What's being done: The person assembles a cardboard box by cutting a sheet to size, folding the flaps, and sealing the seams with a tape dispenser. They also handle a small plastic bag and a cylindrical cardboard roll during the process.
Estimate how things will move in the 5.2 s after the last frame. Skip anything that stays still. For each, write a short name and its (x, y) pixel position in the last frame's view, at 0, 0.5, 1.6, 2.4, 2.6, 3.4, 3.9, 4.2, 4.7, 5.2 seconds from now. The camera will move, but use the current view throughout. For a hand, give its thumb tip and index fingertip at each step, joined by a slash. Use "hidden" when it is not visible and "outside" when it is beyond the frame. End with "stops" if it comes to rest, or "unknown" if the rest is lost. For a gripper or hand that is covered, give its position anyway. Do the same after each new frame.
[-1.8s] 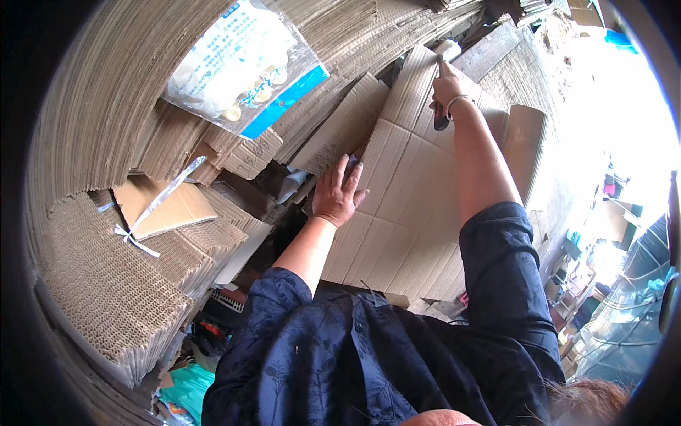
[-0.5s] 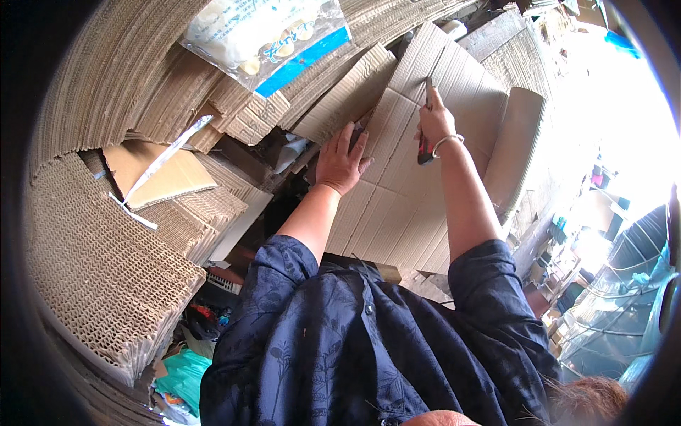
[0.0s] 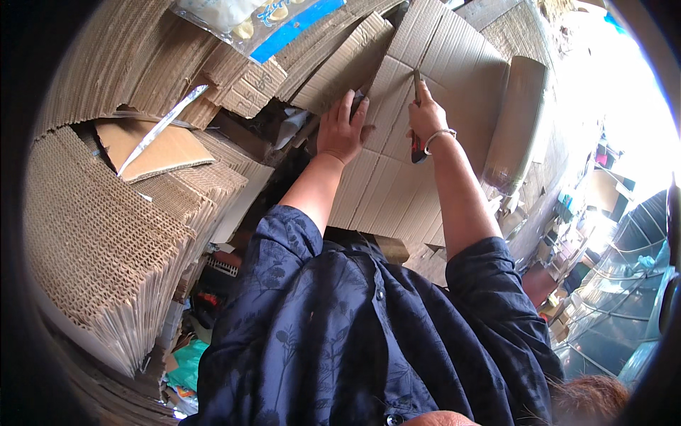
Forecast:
red and black utility knife: (417, 119) (404, 145) (377, 190) (368, 196) (367, 198) (356, 207) (357, 224) (354, 231) (398, 245) (419, 166)
large creased cardboard sheet: (426, 128) (429, 128) (424, 149) (415, 172) (415, 180) (407, 181) (409, 191) (406, 194) (409, 182) (412, 168)
left hand: (370, 126)/(366, 102) (369, 123)/(367, 99) (371, 120)/(368, 98) (369, 112)/(364, 87) (370, 109)/(364, 83) (368, 108)/(362, 84) (365, 105)/(361, 80) (368, 106)/(371, 86) (335, 148)/(323, 139) (347, 203)/(333, 199)
right hand: (412, 106)/(420, 84) (400, 133)/(408, 110) (376, 177)/(384, 155) (367, 185)/(378, 162) (365, 195)/(374, 170) (351, 225)/(359, 197) (355, 243)/(360, 216) (350, 249)/(355, 223) (390, 246)/(405, 234) (402, 179)/(435, 157)

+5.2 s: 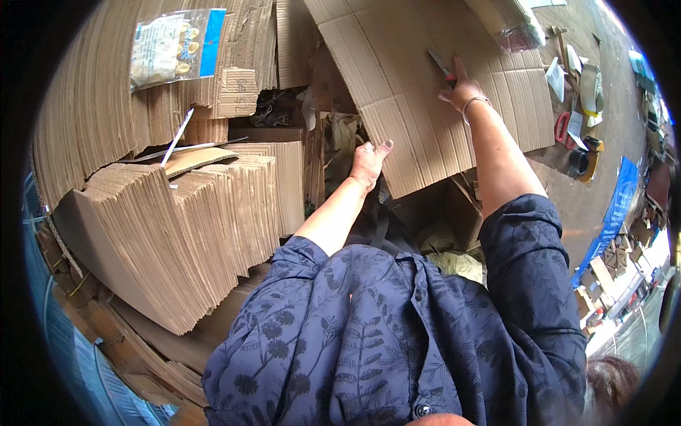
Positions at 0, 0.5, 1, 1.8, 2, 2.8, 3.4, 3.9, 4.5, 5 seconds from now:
red and black utility knife: (447, 73) (446, 74) (444, 80) (384, 79) (383, 79) (388, 103) (403, 132) (415, 176) (451, 202) (454, 135)
large creased cardboard sheet: (431, 75) (432, 73) (428, 51) (419, 38) (416, 37) (408, 46) (406, 51) (416, 67) (448, 55) (448, 55)
long narrow cardboard strip: (364, 91) (370, 97) (371, 77) (377, 73) (378, 73) (378, 78) (379, 84) (383, 94) (361, 77) (283, 66)
left hand: (393, 144)/(384, 149) (393, 149)/(392, 155) (369, 111)/(378, 113) (372, 108)/(378, 111) (370, 107)/(377, 111) (371, 106)/(378, 113) (369, 104)/(371, 108) (370, 103)/(376, 108) (368, 98)/(353, 100) (280, 100)/(275, 105)
right hand: (440, 95)/(456, 57) (442, 103)/(456, 63) (442, 96)/(451, 76) (399, 79)/(398, 55) (396, 79)/(395, 54) (403, 101)/(395, 77) (411, 125)/(406, 103) (424, 172)/(418, 150) (466, 214)/(460, 201) (438, 143)/(443, 123)

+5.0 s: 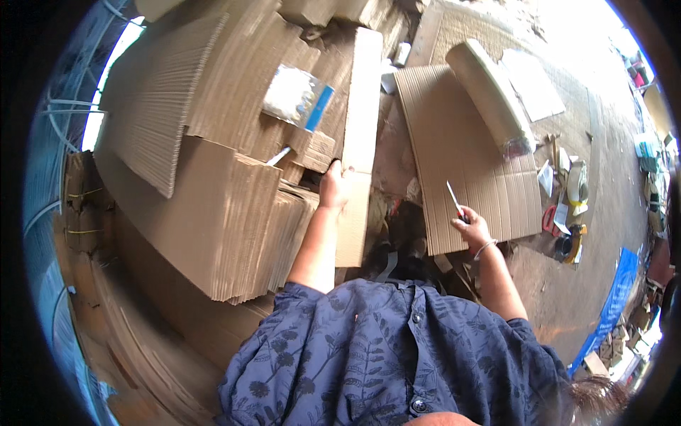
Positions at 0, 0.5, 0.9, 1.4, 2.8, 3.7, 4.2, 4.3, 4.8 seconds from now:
red and black utility knife: (460, 210) (462, 213) (497, 188) (506, 220) hidden (546, 143) stops
large creased cardboard sheet: (463, 154) (463, 154) (463, 154) (463, 154) (448, 162) (457, 162) (460, 128) stops
long narrow cardboard strip: (361, 144) (391, 65) outside (125, 76) hidden hidden hidden hidden hidden
cylindrical cardboard roll: (490, 98) (490, 98) (490, 98) (490, 98) (490, 98) (472, 114) (476, 117) (482, 119) (512, 132)
left hand: (353, 166)/(347, 169) (398, 109)/(402, 109) (406, 66)/(394, 39) (144, 58)/(120, 104) (415, 228)/(411, 222) (383, 162)/(376, 149) (494, 144)/(502, 114) (490, 146)/(503, 118) (505, 148)/(521, 126)
right hand: (450, 222)/(456, 209) (440, 225)/(441, 206) (479, 176)/(481, 161) (494, 216)/(498, 210) (526, 130)/(535, 116) (498, 152)/(482, 119) (492, 163)/(489, 163) (493, 159)/(488, 156) (510, 155)/(504, 152)

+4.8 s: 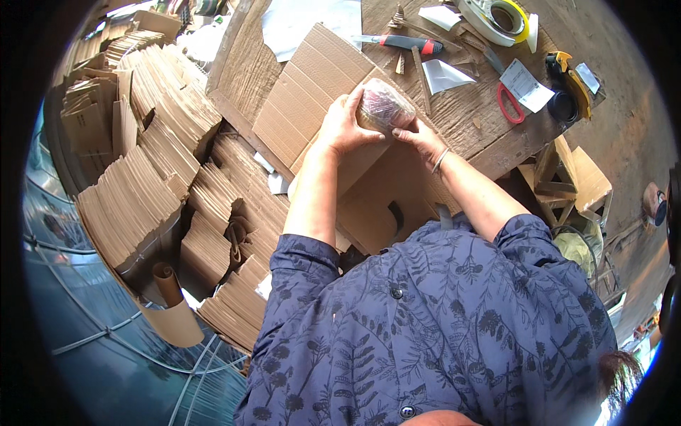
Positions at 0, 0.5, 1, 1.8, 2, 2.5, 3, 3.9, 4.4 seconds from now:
large creased cardboard sheet: (351, 144) (351, 144) (351, 144) (351, 144) (351, 144) (351, 144) (379, 139) (330, 117) (338, 112)
cylindrical cardboard roll: (356, 138) (357, 139) (357, 138) (339, 154) (335, 151) (351, 138) stops
left hand: (380, 137)/(360, 86) (379, 137)/(361, 87) (379, 137)/(362, 86) (393, 135)/(373, 82) (400, 128)/(377, 75) (381, 97)/(376, 78) (384, 105)/(372, 81) (370, 130)/(351, 98) (364, 165)/(348, 127)
right hand: (392, 132)/(393, 114) (393, 132)/(395, 114) (393, 132)/(396, 112) (420, 136)/(421, 103) (403, 130)/(385, 100) (419, 104)/(394, 75) (462, 193)/(461, 202) (374, 154)/(370, 158) (366, 162)/(375, 169)

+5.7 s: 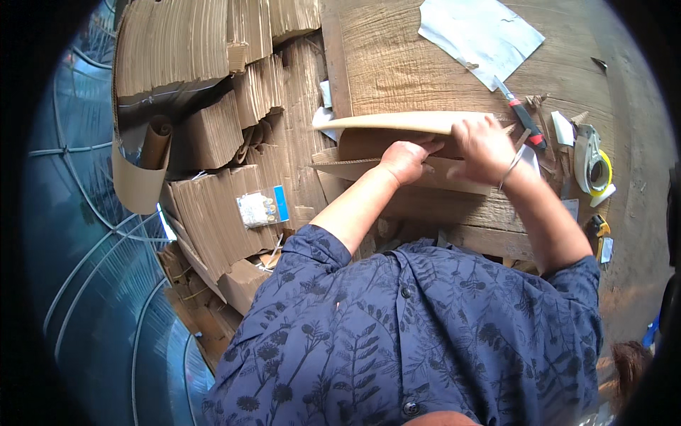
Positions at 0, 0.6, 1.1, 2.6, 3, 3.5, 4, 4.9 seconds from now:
large creased cardboard sheet: (410, 144) (411, 148) (422, 170) (412, 183) (417, 181) (419, 183) (444, 193) (430, 191)
cylindrical cardboard roll: (399, 146) hidden hidden (436, 174) (444, 177) (452, 173) hidden hidden
white tape dispenser with yellow roll: (592, 162) (592, 162) (592, 162) (592, 162) (592, 162) (592, 162) (592, 162) (519, 208)
left hand: (429, 171)/(441, 143) (400, 184)/(401, 159) (416, 194)/(409, 175) (422, 209)/(421, 166) (424, 215)/(424, 166) (425, 202)/(425, 168) (441, 198)/(438, 167) (461, 191)/(472, 171)
right hand: (456, 171)/(460, 132) (471, 188)/(467, 161) (477, 173)/(468, 149) (456, 159)/(475, 149) (462, 164)/(491, 154) (474, 168)/(489, 157) (476, 192)/(476, 168) (515, 232)/(547, 192)

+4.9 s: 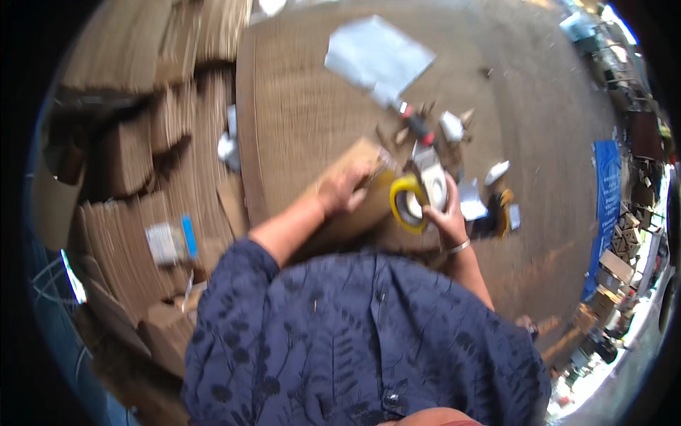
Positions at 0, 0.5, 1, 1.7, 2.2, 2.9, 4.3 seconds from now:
large creased cardboard sheet: (335, 197) (316, 187) (316, 187) (316, 187) (316, 187) (314, 191) (318, 218)
white tape dispenser with yellow roll: (421, 190) (396, 199) (391, 194) (396, 197) (394, 198) (395, 198) (431, 244)
left hand: (363, 194)/(371, 173) (372, 187)/(377, 177) (368, 162)/(378, 174) (372, 151)/(375, 159) (368, 144)/(364, 148) (368, 160)/(374, 151) (370, 179)/(363, 158)
right hand: (424, 210)/(443, 174) (398, 226)/(425, 189) (395, 225)/(412, 183) (403, 229)/(415, 184) (401, 228)/(414, 187) (402, 223)/(414, 188) (430, 263)/(439, 227)

